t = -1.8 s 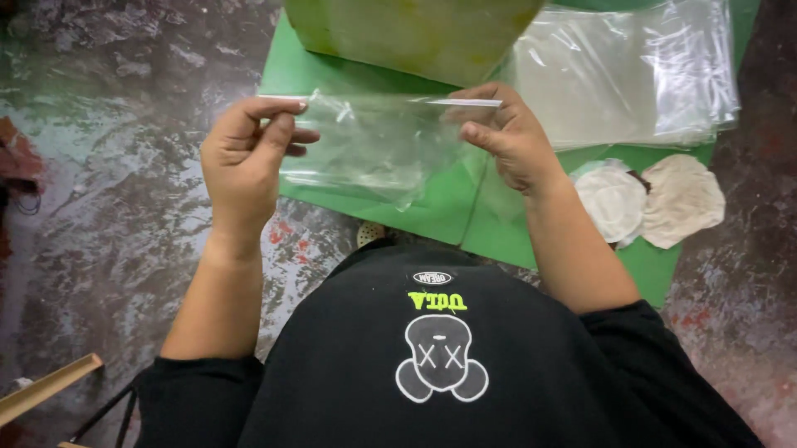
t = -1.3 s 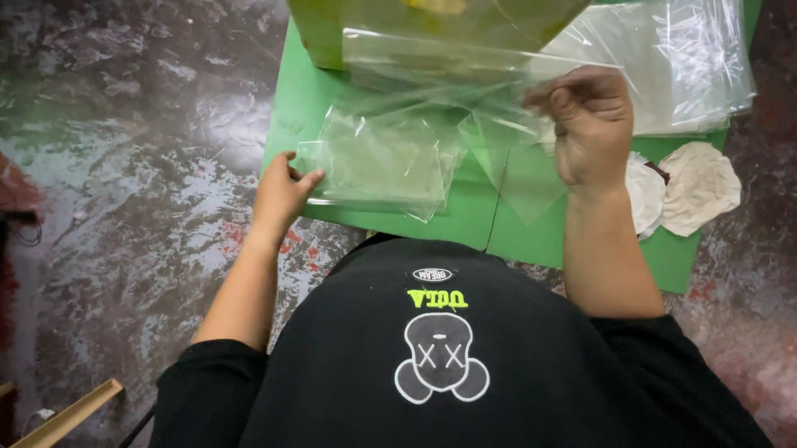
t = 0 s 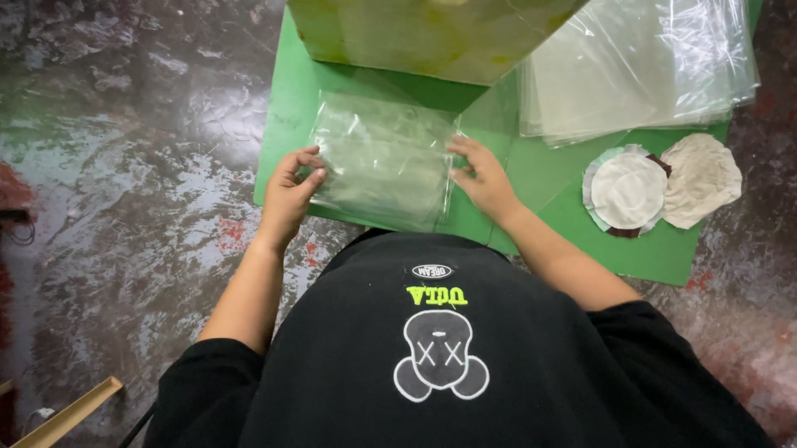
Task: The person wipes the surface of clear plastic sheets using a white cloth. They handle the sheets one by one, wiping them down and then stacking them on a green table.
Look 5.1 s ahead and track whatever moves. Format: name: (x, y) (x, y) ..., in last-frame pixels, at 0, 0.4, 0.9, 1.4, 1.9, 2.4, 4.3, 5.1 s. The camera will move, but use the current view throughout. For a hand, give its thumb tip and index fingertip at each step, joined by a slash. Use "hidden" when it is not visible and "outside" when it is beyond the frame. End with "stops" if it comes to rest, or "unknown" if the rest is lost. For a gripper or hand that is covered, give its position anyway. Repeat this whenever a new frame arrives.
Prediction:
clear plastic sheet: (386, 156) (380, 163) (394, 157) (392, 154) (403, 129) (420, 103) (445, 63) (433, 145)
clear plastic sheet: (380, 174) (380, 190) (388, 188) (389, 187) (395, 182) (395, 168) (421, 157) hidden
left hand: (330, 174)/(323, 167) (332, 184)/(328, 173) (338, 188)/(331, 180) (343, 189)/(337, 185) (352, 195)/(351, 192) (366, 162)/(360, 157) (346, 175)/(344, 175) (382, 177)/(272, 90)
right hand: (451, 176)/(447, 147) (434, 191)/(437, 179) (456, 152)/(454, 142) (448, 162)/(436, 148) (463, 111)/(464, 117) (483, 135)/(458, 95) (546, 43)/(521, 28) (486, 155)/(492, 149)

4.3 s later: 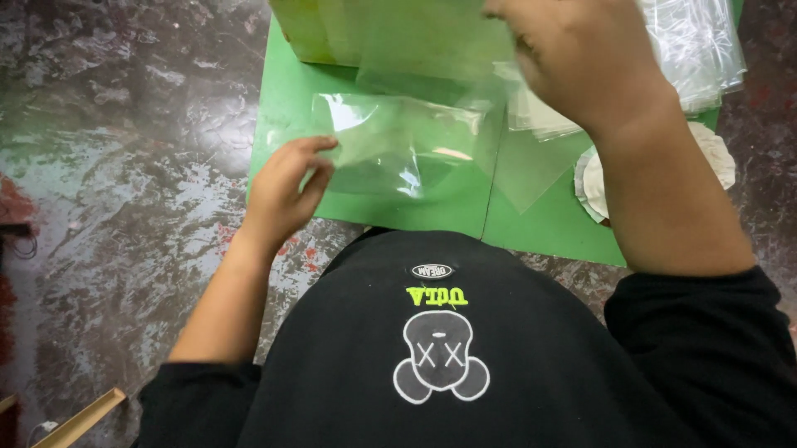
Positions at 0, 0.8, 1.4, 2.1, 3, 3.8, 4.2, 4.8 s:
clear plastic sheet: (417, 50) (411, 130) (385, 135) (405, 151) (410, 99) (359, 135) (366, 108) (366, 108)
clear plastic sheet: hidden hidden hidden hidden hidden hidden (572, 52) (564, 95)
left hand: (332, 171)/(329, 171) (363, 169)/(231, 82) (354, 206)/(364, 194) (336, 156)/(305, 138) (323, 128)/(308, 123) (305, 137)/(259, 97) (448, 184)/(436, 153) (427, 167)/(417, 133)
right hand: (514, 20)/(487, 7) (454, 136)/(457, 127) (463, 163)/(473, 168) (481, 147)/(492, 127) (481, 131)/(491, 116) (579, 116)/(608, 103) (602, 70)/(619, 74) (656, 104)/(655, 107)

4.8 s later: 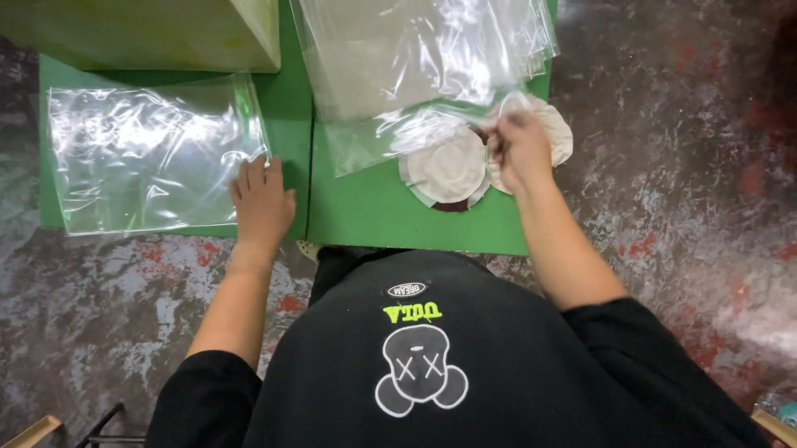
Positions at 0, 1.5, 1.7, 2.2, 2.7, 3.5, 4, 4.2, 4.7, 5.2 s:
round white and grey cloth: (445, 167) (514, 128) (502, 162) (481, 147) (454, 79) (447, 165) (463, 140) (380, 166) (381, 162) (399, 145)
round cream cloth: (548, 137) (530, 134) (505, 183) (499, 228) stops
clear plastic sheet: (417, 112) (377, 157) (372, 155) (407, 170) (403, 175) (411, 172) (398, 176) (405, 175) (404, 174) (275, 207)
left hand: (297, 193)/(280, 161) (317, 184)/(311, 166) (317, 185)/(312, 167) (353, 204)/(349, 187) (364, 217)/(367, 204) (367, 209)/(367, 199) (345, 206)/(346, 193) (349, 208)/(353, 198) (350, 206)/(354, 198) (221, 212)/(216, 196)
right hand: (501, 116)/(500, 119) (490, 159)/(514, 126) (489, 191)/(507, 170) (477, 177)/(467, 146) (449, 85)/(442, 65) (460, 174)/(442, 166) (461, 156)/(445, 138) (400, 179)/(374, 171) (395, 165)/(377, 164) (451, 121)/(436, 109)

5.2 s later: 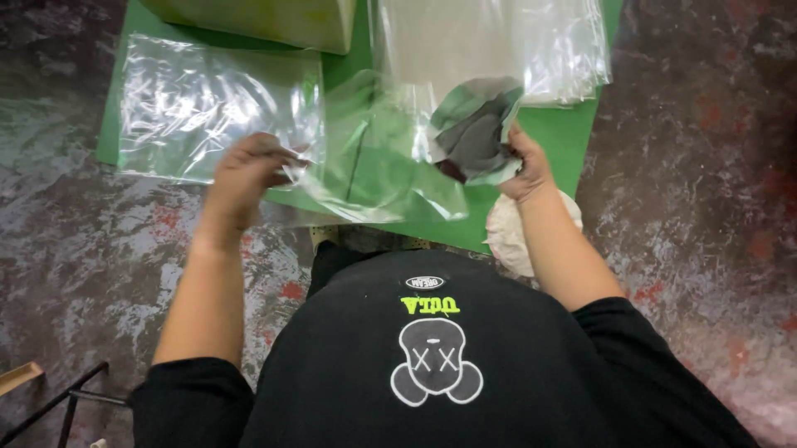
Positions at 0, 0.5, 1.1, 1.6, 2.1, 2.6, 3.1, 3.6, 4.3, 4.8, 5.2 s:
round white and grey cloth: (476, 129) (406, 142) (447, 141) (508, 155) (545, 169) (429, 171) (495, 116) (466, 90) (716, 123) (420, 166) (423, 161)
clear plastic sheet: (367, 156) (248, 126) (239, 125) (208, 108) stops
clear plastic sheet: hidden hidden hidden (486, 56) (466, 53) (455, 160) (449, 168) (455, 155) (512, 162) (458, 173) (450, 163)
left hand: (283, 162)/(282, 145) (161, 132)/(163, 125) (224, 149)/(183, 103) (412, 144)/(426, 106) (393, 114)/(389, 116) (389, 227)/(402, 217) (388, 235)/(405, 221) (397, 235)/(406, 222) (367, 130)/(369, 124) (383, 172)/(354, 151) (387, 186)/(379, 183)
right hand: (510, 125)/(496, 112) (433, 138)/(430, 124) (475, 149)/(479, 134) (536, 167)/(537, 155) (573, 176)/(569, 166) (435, 198)/(415, 179) (471, 146)/(473, 124) (447, 121)/(438, 102) (754, 97)/(766, 73) (430, 194)/(402, 172) (423, 186)/(410, 165)

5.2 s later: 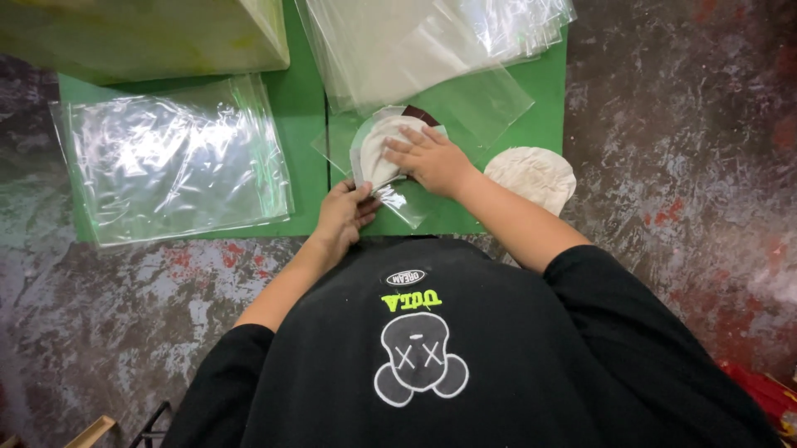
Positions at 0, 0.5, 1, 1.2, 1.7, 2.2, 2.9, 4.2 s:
round white and grey cloth: (396, 146) (414, 119) (439, 181) (381, 207) (323, 224) (334, 206) (431, 136) (447, 169)
clear plastic sheet: (423, 139) (416, 154) (246, 148) (198, 174) (170, 172) (169, 172) (115, 184) (115, 184)
clear plastic sheet: hidden hidden (400, 26) (400, 26) (400, 26) (400, 26) (339, 13) (390, 125)
left hand: (368, 181)/(361, 180) (369, 199)/(362, 189) (193, 196)/(187, 188) (147, 207)/(136, 197) (104, 205)/(88, 186) (137, 196)/(75, 169) (309, 116)/(306, 86) (357, 210)/(358, 204)
right hand: (403, 170)/(384, 153) (427, 141)/(402, 136) (431, 135)/(425, 125) (346, 167)/(355, 149) (299, 199)/(307, 191) (318, 163)/(331, 166) (461, 132)/(453, 129) (438, 183)/(440, 169)

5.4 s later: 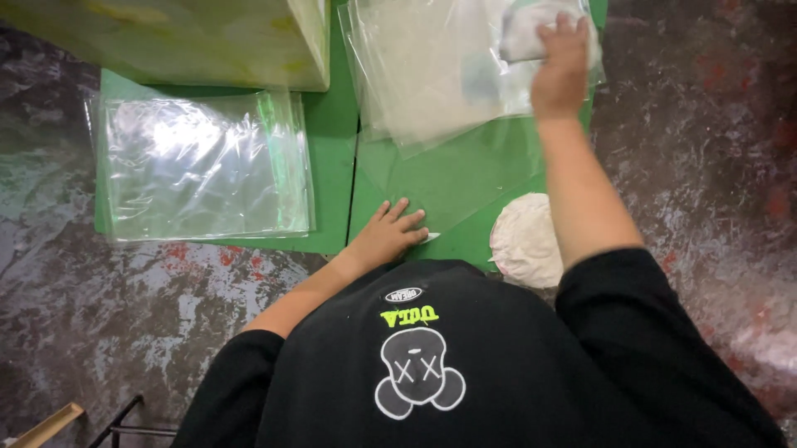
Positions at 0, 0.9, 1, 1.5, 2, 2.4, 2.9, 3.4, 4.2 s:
round white and grey cloth: (545, 35) (365, 226) (360, 229) (350, 224) (433, 194) (443, 151) (475, 128) (482, 113) (416, 114)
clear plastic sheet: (455, 162) (161, 252) (158, 233) (139, 202) (184, 172) (127, 114) stops
clear plastic sheet: hidden (418, 64) (418, 64) (418, 64) (418, 64) (418, 64) (381, 17) (388, 17) (406, 121)
left hand: (406, 241)/(424, 228) (97, 160)/(110, 148) (78, 163)/(89, 153) (77, 137)/(86, 143) (120, 131)/(64, 114) (358, 157)/(365, 121) (344, 117)/(344, 111) (351, 107)/(345, 105) (385, 208)/(406, 191)
right hand: (548, 54)/(536, 33) (437, 195)/(371, 208) (385, 206)/(359, 213) (336, 209)/(345, 210) (430, 176)/(436, 179) (444, 152)/(449, 145) (481, 136)/(488, 119) (494, 111)/(495, 102) (419, 149)/(409, 117)

